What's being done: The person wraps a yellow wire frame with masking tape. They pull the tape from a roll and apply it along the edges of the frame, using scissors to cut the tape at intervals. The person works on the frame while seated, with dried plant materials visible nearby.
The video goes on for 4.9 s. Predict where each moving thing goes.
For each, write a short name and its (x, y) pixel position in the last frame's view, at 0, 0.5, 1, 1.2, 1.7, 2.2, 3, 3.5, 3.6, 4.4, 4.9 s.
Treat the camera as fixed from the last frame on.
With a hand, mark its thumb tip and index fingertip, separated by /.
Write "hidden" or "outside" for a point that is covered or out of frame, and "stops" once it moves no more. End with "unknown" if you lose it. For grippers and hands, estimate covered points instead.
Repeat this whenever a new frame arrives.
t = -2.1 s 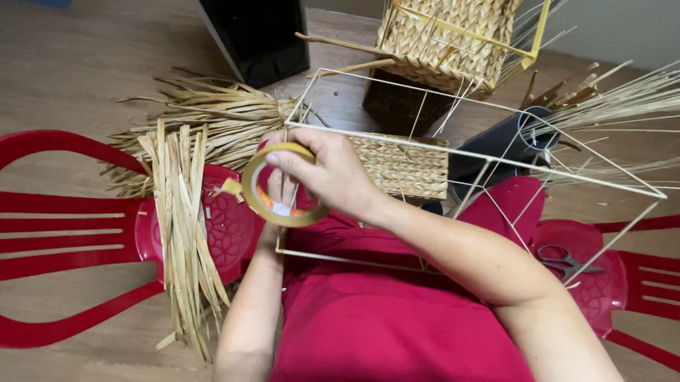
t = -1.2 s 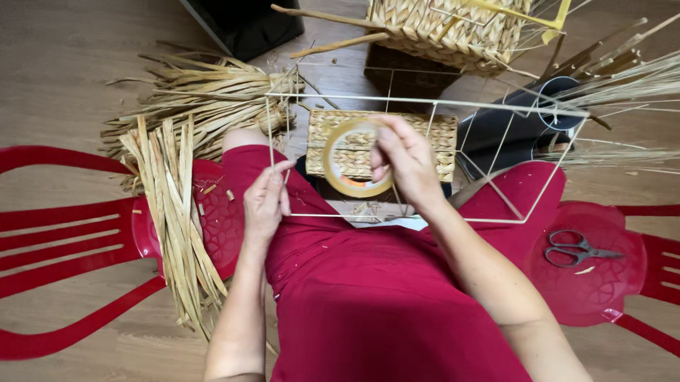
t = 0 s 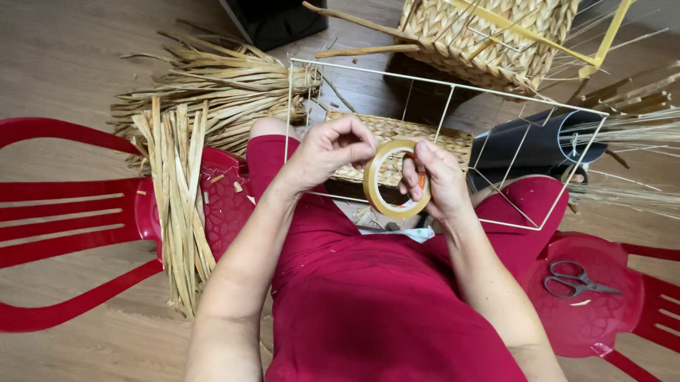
roll of yellow tape: (398, 179) (401, 162) (395, 166) (396, 164) (391, 173) (411, 201) (385, 200) (383, 201) (385, 200) (392, 199) (421, 197)
rectangular wire frame: (436, 146) (430, 140) (425, 144) (429, 142) (427, 144) (437, 157) (424, 151) (421, 146) (423, 141) (433, 143) (437, 147)
half-woven basket with loose spokes: (489, 34) (489, 34) (489, 34) (489, 34) (489, 34) (489, 34) (515, 2) hidden hidden hidden outside
left hand: (371, 148)/(377, 137) (319, 258)/(331, 236) (323, 244)/(326, 233) (221, 177)/(210, 163) (240, 165)/(232, 146) (380, 193)/(385, 186) (361, 183)/(367, 180) (360, 182)/(364, 179) (361, 180)/(365, 179) (379, 172)/(384, 172) (412, 161)/(419, 160)
right hand: (425, 134)/(401, 141) (430, 126)/(405, 135) (423, 125)/(403, 140) (423, 128)/(400, 138) (416, 133)/(411, 154) (419, 153)/(397, 147) outside outside outside (626, 157)/(625, 147) (628, 168)/(626, 156)

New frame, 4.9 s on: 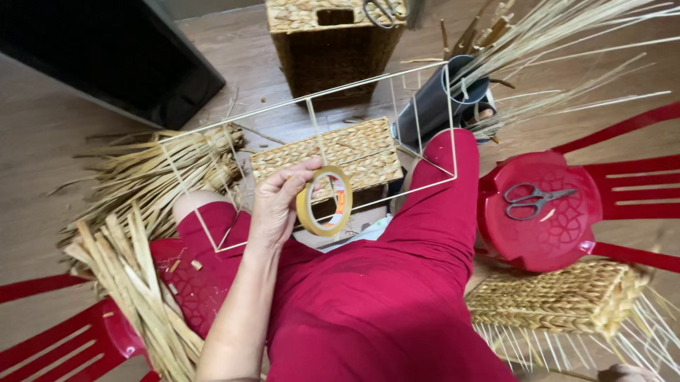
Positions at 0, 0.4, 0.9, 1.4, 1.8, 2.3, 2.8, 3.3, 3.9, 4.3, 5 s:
roll of yellow tape: (324, 201) (330, 189) (333, 190) (315, 203) (297, 206) (309, 189) (303, 192) (306, 191) (261, 150) (220, 143) (241, 206)
rectangular wire frame: (317, 152) (328, 143) (326, 152) (309, 154) (310, 155) (308, 161) (307, 156) (308, 157) (299, 158) (302, 159) (316, 162)
half-woven basket with loose spokes: (552, 302) (534, 302) (521, 317) (493, 309) stops
left hand: (301, 174)/(307, 170) (306, 167)/(313, 164) (311, 166)/(317, 161) (302, 181)/(307, 173) (278, 188)/(282, 180) (175, 177)/(146, 154) (265, 172)/(263, 171) (222, 174)/(213, 153) (199, 147)/(199, 154) (170, 151)/(171, 160) (191, 212)/(194, 216)
right hand: (482, 101)/(478, 91) (509, 125)/(504, 114) (550, 154)/(544, 140) (511, 206)/(502, 182) (307, 230)/(307, 213) (325, 215)/(320, 206) (324, 220)/(319, 205) (324, 219)/(318, 204) (292, 166)/(290, 152) (234, 146)/(236, 130) (254, 214)/(258, 193)

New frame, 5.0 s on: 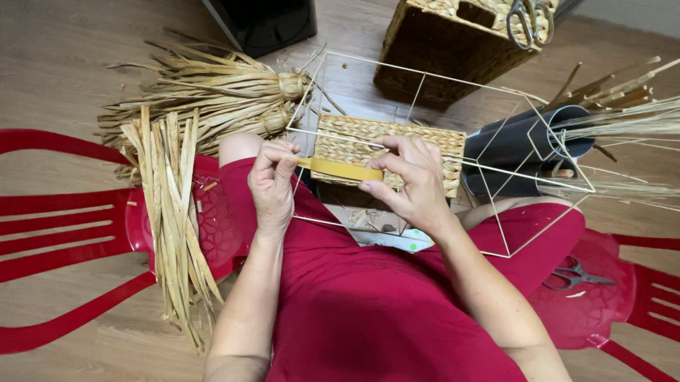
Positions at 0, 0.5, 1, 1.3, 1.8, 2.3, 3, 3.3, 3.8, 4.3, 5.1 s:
roll of yellow tape: (346, 172) (356, 156) (342, 130) (345, 134) (345, 133) (351, 136) outside (654, 181) (634, 179) (585, 174) (608, 169)
rectangular wire frame: (436, 159) (438, 156) (430, 150) (432, 150) (429, 148) (434, 149) (440, 146) (442, 148) (453, 150) (442, 150) (432, 149)
left hand: (295, 158)/(293, 162) (306, 140)/(303, 143) (292, 102)/(294, 103) (296, 106)/(300, 105) (296, 110)/(300, 103) (308, 108)/(314, 104) (295, 107)/(301, 110) (298, 106)/(303, 110) (298, 104)/(307, 110) (300, 104)/(307, 103) (386, 133)/(379, 117)
right hand: (361, 186)/(371, 166) (373, 175)/(384, 157) (357, 147)/(362, 129) (360, 150)/(363, 130) (362, 152)/(364, 132) (368, 153)/(364, 133) outside (652, 174)/(656, 169) (632, 168)/(634, 163) (476, 149)/(478, 126) (453, 144)/(453, 123)

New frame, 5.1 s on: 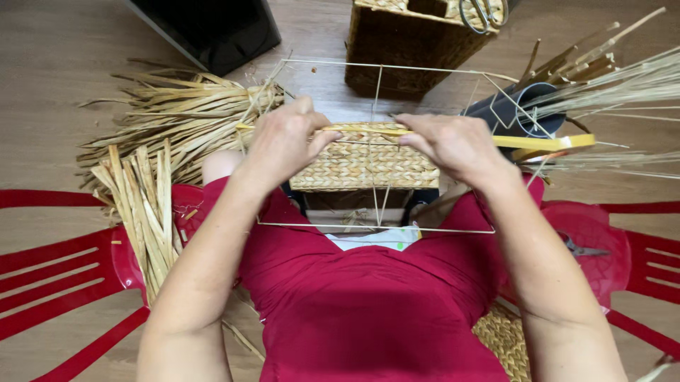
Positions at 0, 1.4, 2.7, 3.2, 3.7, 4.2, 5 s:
roll of yellow tape: (555, 146) (577, 146) (580, 235) (371, 238) (359, 260) (619, 218) (568, 189)
rectangular wire frame: (385, 146) (395, 143) (437, 175) (397, 181) (379, 166) (383, 173) (388, 174)
left hand: (337, 136)/(328, 122) (351, 142)/(349, 108) (562, 310)/(519, 251) (310, 241)/(314, 230) (289, 227)/(290, 210) (279, 231)/(278, 229) (266, 232)/(265, 232)
right hand: (404, 139)/(402, 118) (466, 137)/(475, 112) (579, 210)/(588, 199) (382, 246)/(403, 232) (383, 334)/(381, 272) (609, 237)/(609, 211) (551, 204)/(570, 184)

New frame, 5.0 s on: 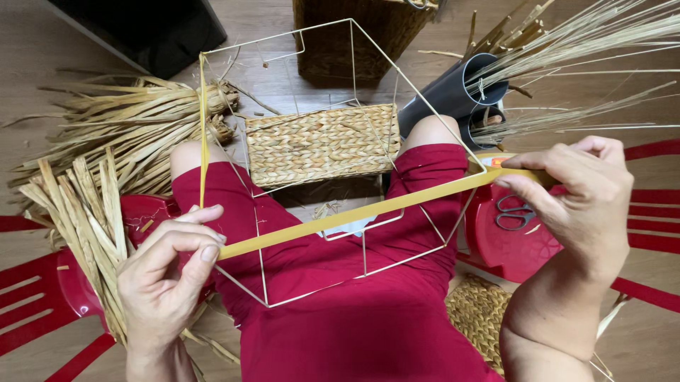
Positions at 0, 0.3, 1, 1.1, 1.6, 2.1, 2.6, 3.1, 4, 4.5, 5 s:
roll of yellow tape: (510, 167) (500, 166) (445, 176) (413, 177) (455, 179) (458, 173) (499, 168) (418, 243) (233, 231) (407, 213) (595, 161)
rectangular wire frame: (340, 170) (341, 171) (325, 169) (323, 169) (326, 175) (333, 172) (334, 177) (310, 239) (317, 137) (304, 132) (341, 144)
left hand: (217, 244)/(216, 244) (217, 241)/(214, 241) (221, 243)/(217, 232) (235, 246)/(233, 234) (302, 232)/(277, 239) (362, 229)/(369, 192) (486, 188)/(486, 178) (407, 333)/(352, 330) (184, 221)/(183, 209) (178, 226)/(176, 217) (169, 231)/(170, 223)
right hand: (497, 182)/(511, 161) (492, 175)/(504, 159) (473, 172)/(475, 161) (438, 194)/(432, 181) (355, 217)/(351, 204) (472, 193)/(469, 153) (475, 179)/(480, 168) (406, 220)/(430, 190) (260, 257)/(263, 230) (441, 248)/(422, 197) (612, 178)/(618, 164)

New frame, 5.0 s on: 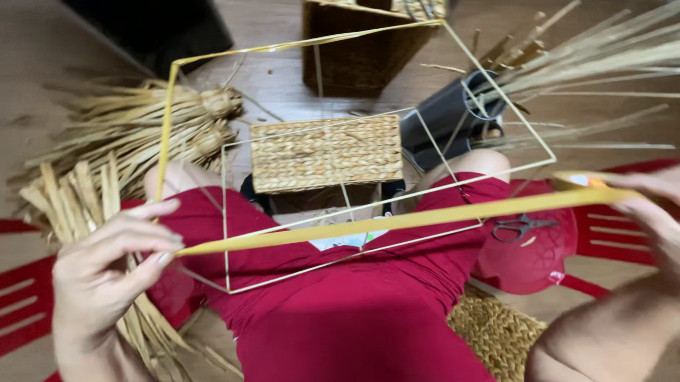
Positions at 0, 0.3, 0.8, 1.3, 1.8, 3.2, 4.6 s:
roll of yellow tape: (595, 185) (584, 167) (583, 164) (574, 168) (508, 171) (536, 155) (419, 232)
rectangular wire frame: (345, 164) (341, 165) (347, 166) (338, 164) (331, 163) (351, 165) (378, 212)
left hand: (170, 253)/(172, 245) (166, 258)/(163, 255) (165, 258)/(163, 254) (175, 254)/(169, 243) (242, 246)/(240, 230) (420, 207)/(412, 195) (372, 274)/(345, 256)
right hand: (613, 203)/(618, 189) (575, 167)/(589, 161) (555, 158)/(569, 153) (484, 173)/(478, 160) (318, 230)/(310, 209) (515, 184)/(524, 134) (427, 235)/(448, 217)

